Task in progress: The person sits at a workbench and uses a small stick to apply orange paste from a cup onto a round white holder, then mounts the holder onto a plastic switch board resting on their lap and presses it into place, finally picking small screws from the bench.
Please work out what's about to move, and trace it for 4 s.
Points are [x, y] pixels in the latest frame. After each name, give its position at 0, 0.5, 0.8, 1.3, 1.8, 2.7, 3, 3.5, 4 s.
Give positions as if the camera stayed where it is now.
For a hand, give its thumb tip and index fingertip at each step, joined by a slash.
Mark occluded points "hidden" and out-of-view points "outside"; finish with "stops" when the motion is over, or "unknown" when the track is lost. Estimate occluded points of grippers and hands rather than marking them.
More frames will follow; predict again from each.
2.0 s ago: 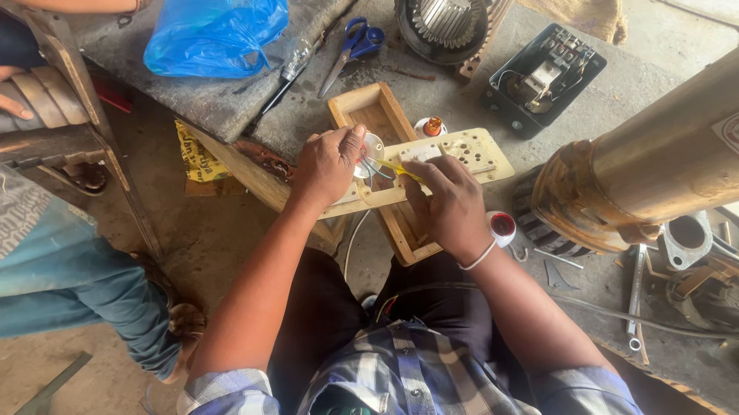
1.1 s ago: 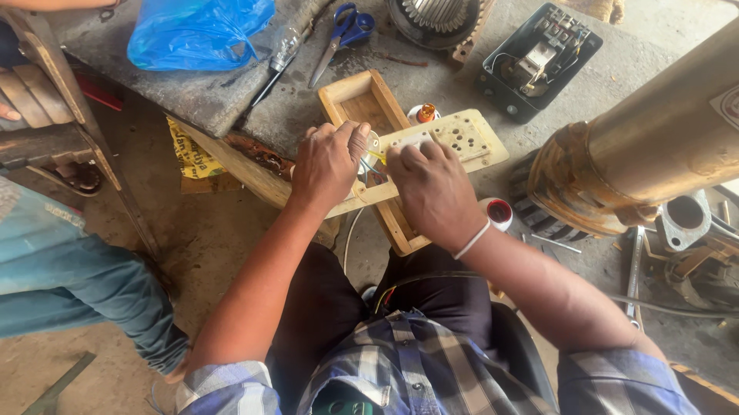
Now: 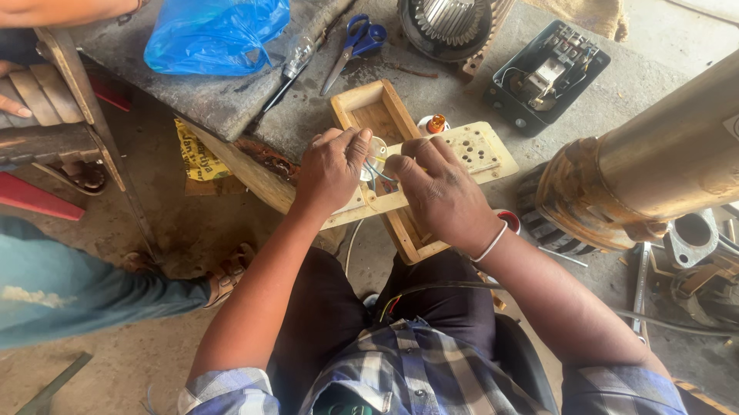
yellow tester screwdriver: [385, 160] [389, 161] [393, 174] [393, 175] [389, 172] [383, 172] [383, 169] [394, 174] [398, 164]
left hand: [367, 132]/[366, 150] [360, 132]/[363, 150] [358, 133]/[362, 150] [371, 142]/[366, 139] [365, 138]/[363, 138] [364, 138]/[361, 140] [363, 139]/[360, 137] [372, 145]/[365, 134] [352, 134]/[356, 135]
right hand: [397, 181]/[386, 164] [410, 181]/[396, 163] [400, 184]/[400, 170] [394, 182]/[408, 182] [393, 183]/[405, 180] [398, 197]/[391, 169] [390, 186]/[397, 167] [400, 191]/[390, 164] [417, 178]/[416, 163]

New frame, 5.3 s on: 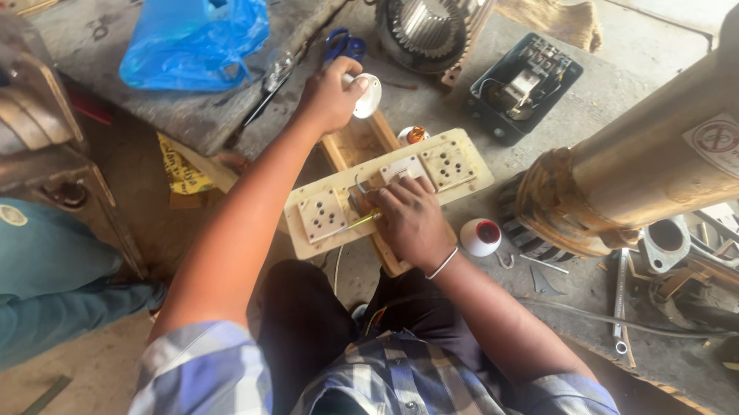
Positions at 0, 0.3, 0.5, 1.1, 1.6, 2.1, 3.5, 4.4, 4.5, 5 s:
yellow tester screwdriver: [363, 219] [362, 228] [359, 230] [360, 223] [367, 219] [382, 175] [356, 163] [352, 151] [351, 151] [382, 133]
plain white bulb holder: [363, 95] [360, 76] stops
white bulb holder with orange core: [413, 136] [413, 136] [416, 136] [362, 87] [311, 144] [311, 149] [311, 156] [310, 158] [309, 161] [307, 154]
left hand: [376, 71]/[366, 55] [406, 135]/[433, 105] [409, 156]/[434, 136] [350, 86]/[368, 66] [300, 146]/[305, 111] [306, 171]/[300, 126] [320, 188]/[310, 139] [308, 175]/[307, 134] [305, 171]/[309, 136] [303, 167]/[298, 129]
right hand: [379, 210]/[371, 197] [373, 220]/[365, 205] [366, 220]/[361, 207] [377, 223]/[368, 196] [382, 215]/[372, 192] [383, 202]/[389, 167] [362, 178]/[365, 149] [359, 167]/[360, 139] [356, 160]/[368, 146] [391, 145]/[390, 123]

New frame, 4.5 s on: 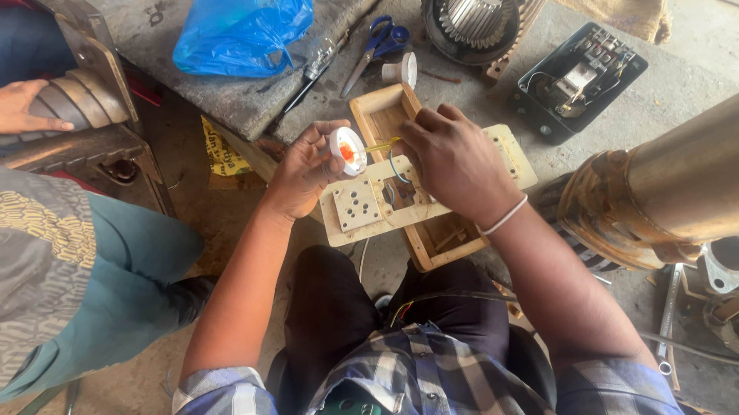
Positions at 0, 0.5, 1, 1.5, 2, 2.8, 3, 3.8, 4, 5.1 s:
yellow tester screwdriver: [387, 143] [420, 126] [421, 172] [396, 187] [387, 189] [386, 184] [387, 183] [389, 177] [387, 177] [377, 175]
white bulb holder with orange core: [345, 151] [344, 144] [354, 140] [361, 141] [370, 148] [372, 151] [371, 151] [372, 152] [373, 154] [367, 158]
left hand: [340, 161]/[345, 126] [338, 157]/[335, 118] [350, 156]/[350, 114] [366, 162]/[364, 114] [372, 181]/[375, 125] [368, 186]/[380, 131] [371, 184]/[380, 129] [377, 186]/[376, 129] [381, 182]/[376, 129] [379, 184]/[365, 137]
right hand: [392, 153]/[404, 138] [429, 139]/[429, 116] [407, 189]/[420, 174] [406, 191]/[401, 173] [404, 193]/[389, 165] [404, 191]/[389, 164] [406, 192]/[390, 162] [398, 182]/[401, 173] [396, 182]/[399, 171] [384, 182]/[397, 171]

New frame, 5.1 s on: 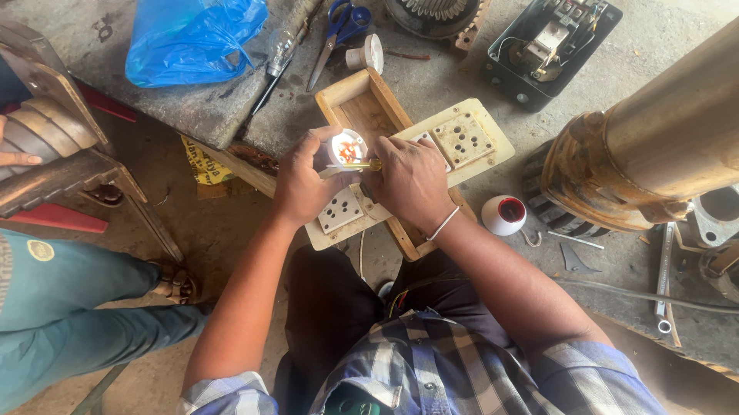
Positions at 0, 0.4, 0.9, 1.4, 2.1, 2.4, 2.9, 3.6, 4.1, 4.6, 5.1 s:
yellow tester screwdriver: [358, 166] [368, 155] [381, 154] [382, 152] [387, 151] [381, 150] [382, 151] [379, 187] [369, 182] [378, 176] [371, 176]
white bulb holder with orange core: [345, 150] [343, 151] [348, 154] [348, 154] [350, 155] [351, 155] [349, 154] [349, 152] [356, 151] [362, 148] [359, 154]
left hand: [361, 175]/[339, 129] [355, 177]/[340, 118] [356, 180]/[352, 129] [357, 181]/[352, 130] [358, 181]/[352, 130] [359, 181]/[352, 129] [358, 182]/[353, 131] [363, 181]/[348, 130] [373, 168]/[356, 124] [381, 166]/[356, 124] [370, 174]/[352, 132]
right hand: [366, 172]/[378, 159] [369, 162]/[380, 147] [395, 163]/[391, 149] [396, 161]/[394, 149] [386, 159]/[401, 139] [386, 165]/[384, 135] [393, 164]/[388, 145] [385, 184]/[375, 161] [386, 181]/[383, 164] [396, 168]/[389, 160] [386, 176]/[384, 167]

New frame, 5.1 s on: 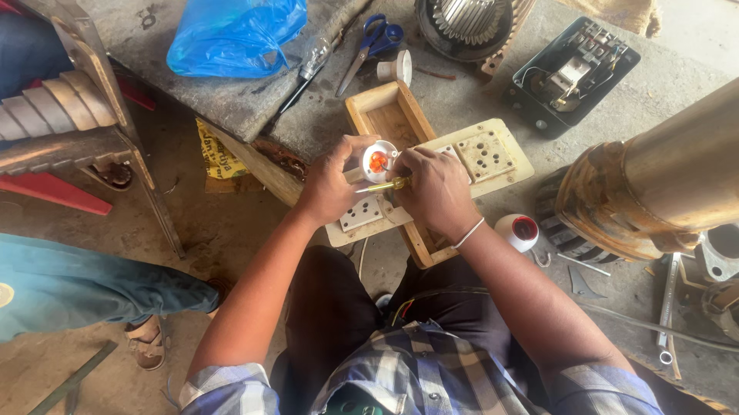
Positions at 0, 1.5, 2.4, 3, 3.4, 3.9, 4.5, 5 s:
yellow tester screwdriver: [387, 184] [408, 168] [411, 169] [435, 156] [446, 148] [425, 171] [420, 145] [417, 166]
white bulb holder with orange core: [378, 161] [376, 166] [379, 169] [403, 157] [409, 150] [391, 169] [379, 158] [379, 160]
left hand: [386, 182]/[374, 140] [384, 193]/[378, 140] [386, 195]/[381, 144] [410, 181]/[407, 128] [417, 172]/[415, 125] [398, 193]/[397, 144] [382, 185]/[378, 134] [383, 187]/[382, 137]
right hand: [401, 186]/[400, 177] [419, 182]/[422, 165] [410, 186]/[428, 167] [442, 167]/[455, 157] [446, 157]/[459, 146] [428, 183]/[436, 168] [430, 174]/[423, 138] [422, 176]/[422, 162]

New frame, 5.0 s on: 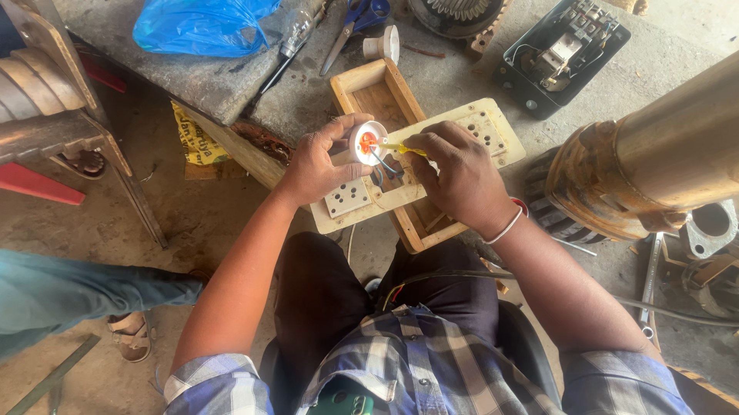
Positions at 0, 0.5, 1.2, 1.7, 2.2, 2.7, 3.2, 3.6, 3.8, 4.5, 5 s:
yellow tester screwdriver: [406, 149] [401, 146] [385, 151] [383, 151] [393, 154] hidden hidden hidden hidden hidden hidden
left hand: [372, 171]/[369, 118] [375, 171]/[371, 117] [372, 175]/[367, 123] [369, 177]/[366, 127] [370, 174]/[365, 123] [364, 158]/[364, 107] [366, 180]/[365, 128] [365, 174]/[356, 128] [364, 176]/[354, 132] [367, 168]/[355, 115] [364, 168]/[354, 123]
right hand: [412, 159]/[411, 144] [412, 140]/[427, 148] [393, 169]/[397, 152] [400, 173]/[392, 141] [399, 170]/[402, 145] [409, 162]/[403, 160] [371, 176]/[383, 179] [370, 171]/[379, 174] [369, 168]/[378, 174] [369, 170]/[378, 168] [367, 171]/[373, 164]

